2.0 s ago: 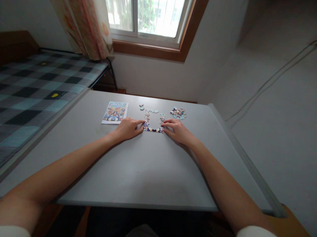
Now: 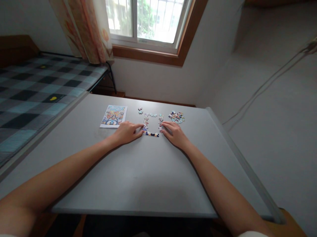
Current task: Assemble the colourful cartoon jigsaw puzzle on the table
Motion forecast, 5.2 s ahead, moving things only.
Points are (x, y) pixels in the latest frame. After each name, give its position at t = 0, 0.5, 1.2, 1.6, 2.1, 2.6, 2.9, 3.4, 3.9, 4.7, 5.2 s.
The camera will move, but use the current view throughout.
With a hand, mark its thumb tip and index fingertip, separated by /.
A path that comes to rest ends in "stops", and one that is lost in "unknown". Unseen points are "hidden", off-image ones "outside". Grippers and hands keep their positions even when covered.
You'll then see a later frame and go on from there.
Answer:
dark multicoloured puzzle piece: (140, 109) (140, 109) (140, 109) (140, 109) (140, 109) (140, 109) (139, 110) (138, 110) (154, 117) (161, 132) (161, 135)
left hand: (143, 131)/(143, 126) (143, 131)/(143, 126) (142, 131)/(144, 126) (143, 131)/(144, 127) (143, 131)/(144, 127) (143, 131)/(144, 126) (143, 131)/(144, 126) (142, 131)/(144, 127) (143, 131)/(144, 126) (145, 137)/(149, 133) (145, 138)/(151, 136)
right hand: (162, 131)/(160, 125) (161, 128)/(159, 124) (142, 108)/(141, 108) (148, 109)/(148, 108) (139, 109)/(140, 109) (144, 109)/(141, 105) (138, 108)/(143, 109) (138, 109)/(141, 108) (154, 121)/(154, 119) (161, 134)/(160, 135) (161, 135)/(159, 136)

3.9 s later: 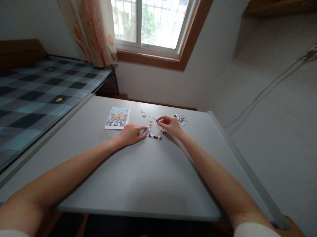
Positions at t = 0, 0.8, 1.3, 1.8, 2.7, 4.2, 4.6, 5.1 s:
dark multicoloured puzzle piece: (158, 120) (164, 135) (164, 137) (163, 137) (164, 138) (164, 138) (164, 138) hidden
left hand: (146, 133)/(147, 128) (148, 139)/(152, 136) stops
right hand: (158, 124)/(157, 122) (164, 137)/(162, 137) (164, 137)/(162, 139) (164, 137)/(162, 138) (171, 134)/(165, 132) (168, 134)/(162, 132) (167, 135)/(162, 137) (164, 134)/(161, 136)

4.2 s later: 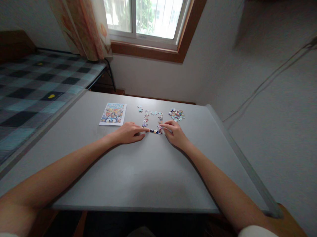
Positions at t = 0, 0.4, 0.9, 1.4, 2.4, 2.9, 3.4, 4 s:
right hand: (164, 129)/(159, 127) (163, 130)/(158, 132) (161, 129)/(158, 131) (162, 131)/(158, 131) (157, 131)/(152, 131) (156, 131)/(153, 132) stops

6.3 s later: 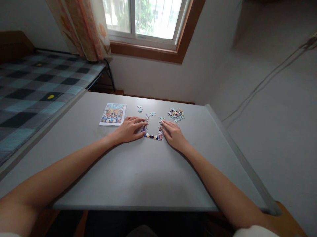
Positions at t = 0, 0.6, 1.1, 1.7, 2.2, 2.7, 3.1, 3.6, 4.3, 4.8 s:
right hand: (164, 130)/(159, 123) (161, 132)/(159, 124) (161, 132)/(159, 123) (161, 132)/(159, 125) (161, 132)/(159, 126) (161, 133)/(159, 126) (166, 122)/(163, 116) (162, 110)/(155, 108) (157, 116)/(149, 115) (146, 112)/(143, 110)

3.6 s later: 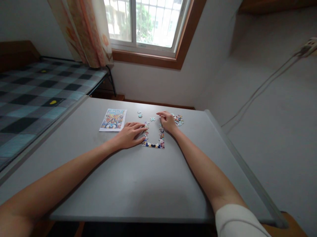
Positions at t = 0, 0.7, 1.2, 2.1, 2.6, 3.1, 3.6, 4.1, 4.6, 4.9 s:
light blue puzzle piece: (140, 116) (140, 116) (140, 116) (144, 115) (152, 119) (160, 121) (158, 123) (156, 123) (149, 122) (148, 122)
right hand: (162, 116)/(156, 114) (157, 122)/(149, 121) (146, 118)/(143, 116) (144, 116)/(144, 115) (152, 120)/(150, 119) (161, 121)/(160, 122) (157, 124)/(157, 124) (155, 125)/(157, 123) (149, 122)/(149, 122) (149, 122)/(148, 122)

